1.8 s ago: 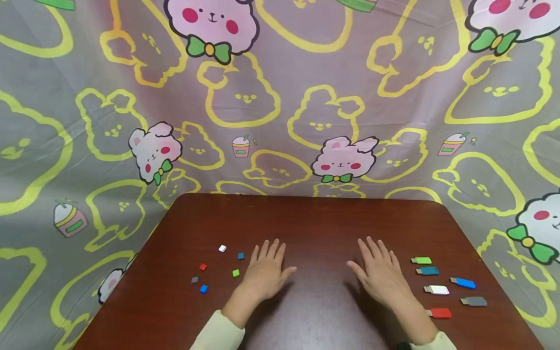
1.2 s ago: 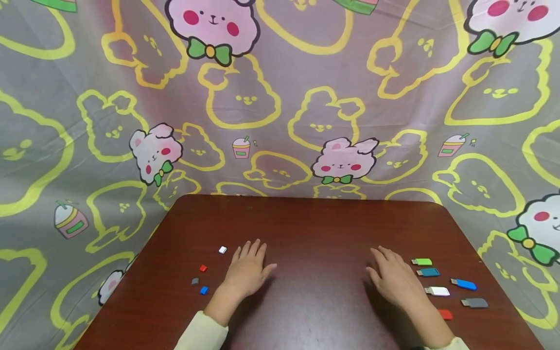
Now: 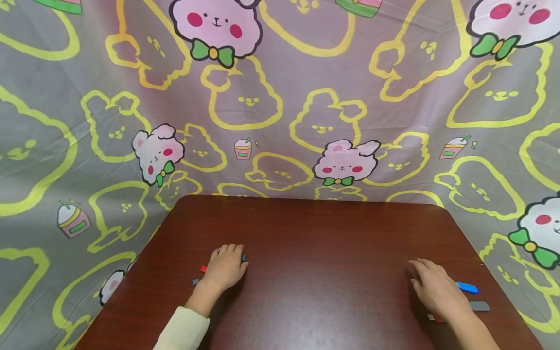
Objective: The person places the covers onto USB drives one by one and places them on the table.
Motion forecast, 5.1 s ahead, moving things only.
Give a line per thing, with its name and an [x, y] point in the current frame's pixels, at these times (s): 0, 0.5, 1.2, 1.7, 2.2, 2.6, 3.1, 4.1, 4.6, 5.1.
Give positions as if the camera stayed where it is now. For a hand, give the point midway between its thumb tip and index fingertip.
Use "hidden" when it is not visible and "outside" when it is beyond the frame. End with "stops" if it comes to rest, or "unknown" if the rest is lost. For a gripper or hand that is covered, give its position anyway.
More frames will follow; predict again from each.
teal USB cap: [243, 258] [243, 258] [243, 258] [243, 257] [242, 257] [250, 258] [266, 265] [289, 276] [299, 279] [303, 280]
teal USB drive: [430, 274] [430, 274] [430, 274] [427, 274] [427, 274] [420, 268] [401, 273] [368, 274] [354, 278] [342, 280]
left hand: [244, 256] [242, 258] [240, 262] [240, 261] [239, 260] [249, 264] [265, 271] [285, 280] [296, 284] [300, 285]
right hand: [411, 272] [426, 272] [430, 277] [430, 277] [429, 277] [420, 274] [403, 278] [368, 279] [355, 282] [342, 283]

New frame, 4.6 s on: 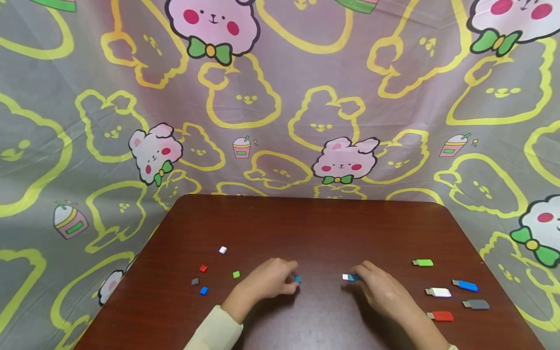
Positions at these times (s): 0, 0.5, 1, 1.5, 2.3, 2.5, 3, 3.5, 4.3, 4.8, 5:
teal USB cap: [297, 279] [302, 280] [308, 281] [311, 282] [315, 282] [316, 282] [318, 281] [318, 279] [316, 286] [317, 296] [317, 298]
teal USB drive: [353, 278] [341, 280] [334, 281] [329, 281] [328, 283] [329, 283] [328, 282] [327, 280] [327, 287] [326, 297] [325, 299]
left hand: [295, 283] [298, 284] [306, 286] [308, 286] [312, 287] [314, 285] [317, 285] [319, 282] [315, 288] [316, 300] [315, 301]
right hand: [354, 282] [341, 283] [334, 284] [330, 284] [330, 286] [330, 286] [329, 285] [327, 282] [328, 290] [331, 302] [330, 303]

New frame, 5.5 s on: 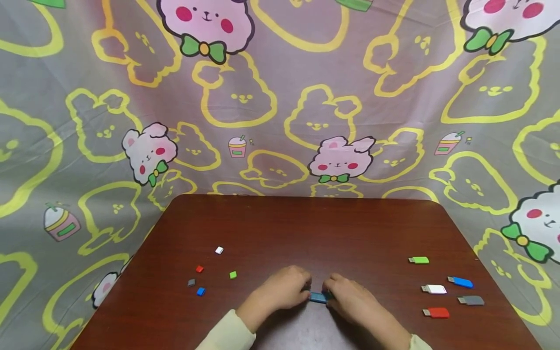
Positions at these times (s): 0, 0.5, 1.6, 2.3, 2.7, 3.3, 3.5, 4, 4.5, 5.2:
green USB cap: [233, 275] [233, 275] [233, 275] [234, 273] [235, 273] [246, 270] [251, 271] [258, 272] [268, 268] [281, 272]
green USB drive: [419, 260] [419, 260] [419, 260] [419, 260] [418, 262] [404, 259] [399, 259] [393, 265] [378, 270] [357, 273]
left hand: [307, 292] [268, 274] [233, 272] [233, 273] [234, 277] [244, 275] [250, 275] [261, 274] [274, 272] [283, 275]
right hand: [328, 301] [370, 279] [416, 263] [418, 263] [421, 265] [405, 262] [399, 264] [393, 269] [377, 274] [358, 277]

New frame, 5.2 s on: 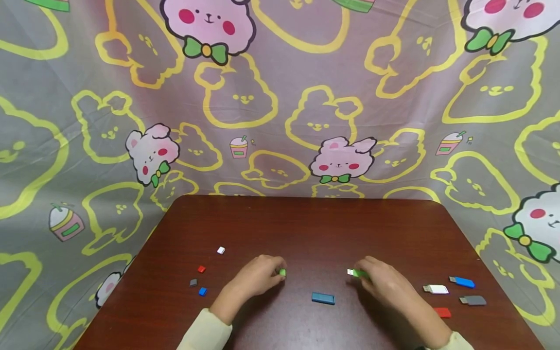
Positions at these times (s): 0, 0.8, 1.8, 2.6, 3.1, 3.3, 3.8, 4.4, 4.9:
green USB cap: [283, 272] [299, 272] [310, 274] [313, 274] [316, 273] [315, 272] [315, 269] [314, 273] [315, 276]
green USB drive: [358, 273] [342, 274] [327, 275] [326, 275] [324, 274] [324, 273] [323, 270] [323, 273] [322, 277]
left hand: [284, 275] [300, 276] [311, 278] [314, 277] [318, 274] [317, 274] [316, 272] [312, 277] [311, 279]
right hand: [359, 277] [344, 277] [328, 277] [326, 278] [325, 277] [324, 275] [322, 273] [326, 275] [327, 280]

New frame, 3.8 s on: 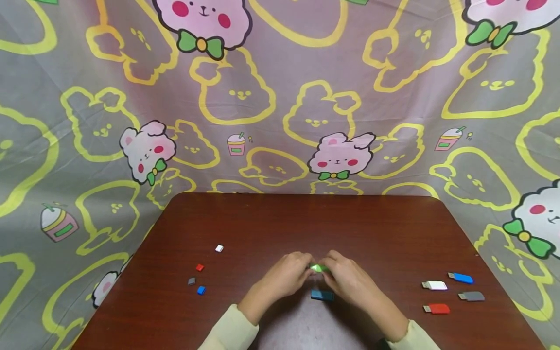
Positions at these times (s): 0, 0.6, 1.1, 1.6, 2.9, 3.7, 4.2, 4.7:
left hand: [315, 270] [311, 275] [310, 277] [306, 275] [253, 257] [227, 250] [221, 251] [221, 253]
right hand: [321, 271] [325, 273] [326, 278] [328, 275] [383, 274] [417, 279] [423, 281] [431, 286]

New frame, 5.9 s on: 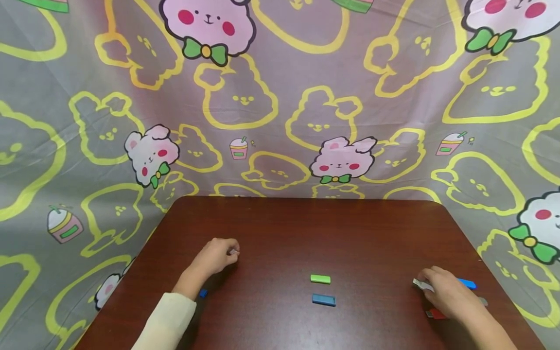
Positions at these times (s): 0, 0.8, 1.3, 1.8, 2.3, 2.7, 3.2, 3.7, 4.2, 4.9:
white USB cap: [234, 252] [258, 260] [274, 264] [288, 268] [299, 274] [306, 276] [311, 276] [314, 277] stops
white USB drive: [424, 285] [393, 278] [373, 277] [357, 278] [344, 278] [337, 278] [331, 278] stops
left hand: [236, 256] [260, 262] [275, 268] [288, 272] [300, 277] [307, 279] [311, 280] [314, 281] [318, 281] [320, 277]
right hand: [421, 287] [389, 281] [373, 280] [356, 282] [343, 281] [335, 281] [330, 282] [328, 282] stops

